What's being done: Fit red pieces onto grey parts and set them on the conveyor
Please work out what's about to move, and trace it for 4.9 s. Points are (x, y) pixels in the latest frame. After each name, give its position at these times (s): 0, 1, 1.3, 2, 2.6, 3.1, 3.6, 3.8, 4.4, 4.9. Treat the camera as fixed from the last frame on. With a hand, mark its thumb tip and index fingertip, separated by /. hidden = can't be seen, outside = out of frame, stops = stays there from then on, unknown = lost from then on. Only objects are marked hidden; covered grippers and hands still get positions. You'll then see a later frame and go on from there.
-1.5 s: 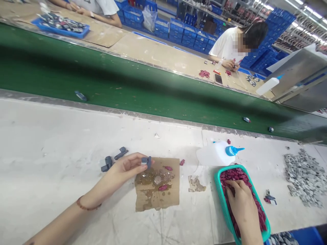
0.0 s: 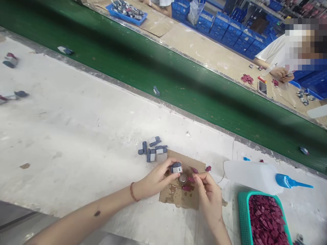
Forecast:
grey plastic part: (177, 168) (182, 178) (194, 171) (195, 111) (197, 107) stops
grey plastic part: (156, 91) (156, 91) (156, 91) (156, 91) (197, 137) (184, 167) (180, 171) (179, 171) (178, 171) (178, 152)
small red piece: (192, 179) (193, 180) (211, 175) (211, 138) (210, 110) stops
small red piece: hidden hidden hidden hidden (207, 184) (185, 178) (193, 176) (188, 172) (184, 172) (187, 156)
left hand: (178, 172)/(181, 166) (178, 179)/(187, 174) (183, 168)/(186, 163) (192, 114)/(196, 109) (198, 135)/(191, 138) (184, 167)/(182, 159) (182, 175)/(180, 168) (181, 175)/(178, 168) (183, 178)/(178, 171) (185, 159)/(180, 149)
right hand: (195, 175)/(191, 181) (185, 172)/(183, 181) (221, 190)/(211, 187) (267, 206)/(262, 207) (216, 188)/(209, 186) (188, 178)/(183, 186) (199, 174)/(194, 176) (195, 170)/(190, 174) (188, 169)/(185, 177) (250, 203)/(244, 199)

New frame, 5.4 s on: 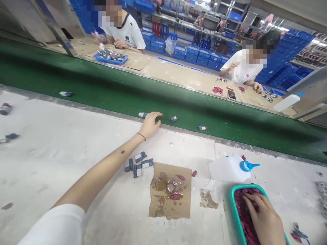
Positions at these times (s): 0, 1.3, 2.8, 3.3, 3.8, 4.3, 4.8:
grey plastic part: (143, 115) (158, 168) (161, 175) (165, 173) (165, 121) (177, 123) (177, 123)
grey plastic part: (66, 94) (66, 94) (66, 94) (66, 94) (66, 94) (134, 112) (146, 117)
small red piece: hidden (165, 181) (167, 176) (172, 175) (170, 121) (181, 124) (181, 124)
left hand: (161, 121)/(164, 116) (165, 174)/(163, 167) (167, 180)/(173, 176) (168, 179)/(170, 175) (165, 124)/(165, 117) (134, 115)/(135, 112) (144, 114)/(147, 114)
right hand: (244, 196)/(243, 198) (169, 183)/(172, 196) (170, 177)/(170, 182) (202, 186)/(198, 189) (234, 195)/(231, 195) (241, 195)/(239, 195) (223, 190)/(219, 192)

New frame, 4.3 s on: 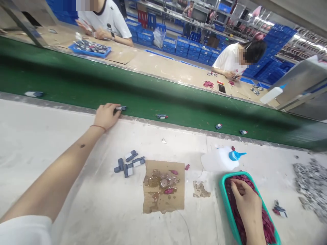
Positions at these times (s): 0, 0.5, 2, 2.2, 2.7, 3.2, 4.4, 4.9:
grey plastic part: (121, 108) (135, 114) (143, 166) (141, 165) (147, 173) (150, 177) (150, 119) (160, 119)
grey plastic part: (34, 94) (34, 94) (34, 94) (34, 94) (34, 94) (34, 94) (34, 94) (130, 111)
small red piece: hidden (210, 184) (156, 176) (155, 176) (158, 174) (154, 175) (155, 120) (164, 119)
left hand: (121, 111)/(123, 108) (132, 111)/(136, 110) (156, 174)/(152, 169) (155, 170)/(157, 160) (159, 178)/(163, 173) (161, 181)/(165, 178) (156, 123)/(158, 117) (136, 112)/(133, 106)
right hand: (231, 183)/(229, 183) (214, 180)/(211, 181) (162, 177)/(165, 188) (162, 177)/(164, 189) (168, 170)/(167, 177) (162, 172)/(162, 180) (228, 177)/(229, 180) (232, 179)/(231, 178)

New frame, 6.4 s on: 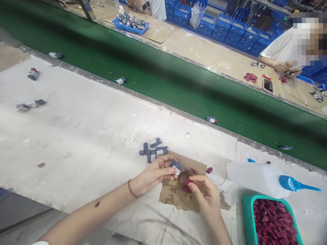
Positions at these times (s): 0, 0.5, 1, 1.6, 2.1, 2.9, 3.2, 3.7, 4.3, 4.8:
grey plastic part: (176, 167) (179, 173) (179, 175) (188, 125) (273, 145) stops
grey plastic part: (121, 81) (121, 81) (121, 81) (121, 81) (145, 105) (200, 161) (199, 181) (179, 176) (181, 175) (184, 177)
small red piece: (188, 182) (186, 180) (184, 182) (203, 133) (223, 125) stops
small red piece: hidden hidden hidden hidden hidden (268, 220) (237, 205) (184, 184) (195, 181) (192, 178)
left hand: (179, 170)/(178, 163) (182, 174)/(182, 169) (183, 179)/(180, 172) (186, 123)/(183, 119) (167, 101)/(167, 94) (183, 151)/(179, 144) (185, 168)/(183, 160) (181, 173)/(182, 165) (181, 175)/(183, 174) (183, 178)/(185, 178)
right hand: (190, 181)/(187, 181) (189, 181)/(186, 184) (184, 184)/(180, 187) (261, 211)/(254, 206) (256, 201)/(253, 204) (266, 214)/(263, 213) (233, 204)/(228, 198) (185, 181)/(180, 183) (197, 176)/(193, 175) (192, 175)/(188, 174)

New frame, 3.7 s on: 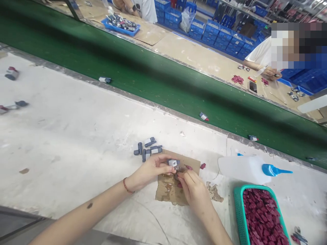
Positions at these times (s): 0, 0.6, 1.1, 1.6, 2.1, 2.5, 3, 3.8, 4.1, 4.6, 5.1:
grey plastic part: (174, 164) (175, 166) (177, 169) (182, 175) (192, 130) (251, 135) stops
grey plastic part: (105, 80) (105, 80) (105, 80) (105, 80) (105, 80) (136, 97) (163, 112) (171, 163) (169, 161) (172, 167) (172, 171)
small red piece: (178, 175) (188, 172) (184, 171) (188, 175) (197, 131) (255, 139) stops
small red piece: hidden hidden hidden hidden hidden hidden (249, 203) (180, 178) (178, 177) (185, 173) (180, 173)
left hand: (176, 168)/(177, 162) (176, 170)/(178, 170) (178, 173)/(181, 174) (179, 179)/(183, 177) (180, 127)/(178, 124) (164, 103)/(164, 96) (159, 103)/(163, 111) (176, 166)/(174, 161) (173, 164)/(173, 158) (178, 170)/(179, 166) (177, 166)/(173, 180)
right hand: (180, 176)/(175, 179) (191, 170)/(187, 170) (186, 170)/(183, 169) (186, 176)/(179, 176) (247, 205)/(241, 201) (243, 200)/(241, 200) (253, 203)/(246, 197) (182, 180)/(177, 179) (182, 180)/(178, 180) (189, 176)/(188, 175) (185, 176)/(183, 176)

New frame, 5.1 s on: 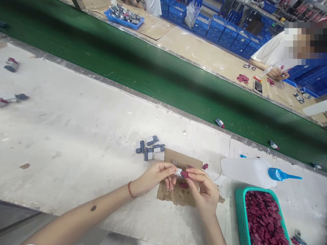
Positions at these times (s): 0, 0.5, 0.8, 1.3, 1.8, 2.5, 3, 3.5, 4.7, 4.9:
grey plastic part: (177, 173) (176, 177) (179, 182) (179, 149) (183, 107) (232, 127) stops
grey plastic part: (159, 148) (159, 148) (159, 148) (159, 148) (159, 148) (165, 147) (173, 163) (174, 171) (187, 131) (190, 108)
small red piece: (184, 174) (182, 176) (183, 181) (183, 148) (188, 106) (236, 126) stops
small red piece: hidden hidden hidden hidden hidden (186, 176) (180, 175) (183, 176) (199, 135) (198, 110)
left hand: (181, 167)/(176, 180) (180, 168)/(170, 181) (184, 175)/(172, 189) (181, 153)/(176, 144) (179, 109)/(181, 104) (166, 150)/(171, 145) (177, 167)/(178, 155) (178, 171)/(172, 167) (180, 129)/(176, 125) (186, 110)/(183, 105)
right hand: (188, 177)/(186, 177) (188, 182)/(180, 178) (190, 186)/(181, 184) (261, 200)/(258, 197) (263, 204)/(262, 201) (187, 177)/(181, 179) (183, 177)/(178, 181) (187, 175)/(184, 178) (258, 208)/(250, 202) (254, 205)/(248, 203)

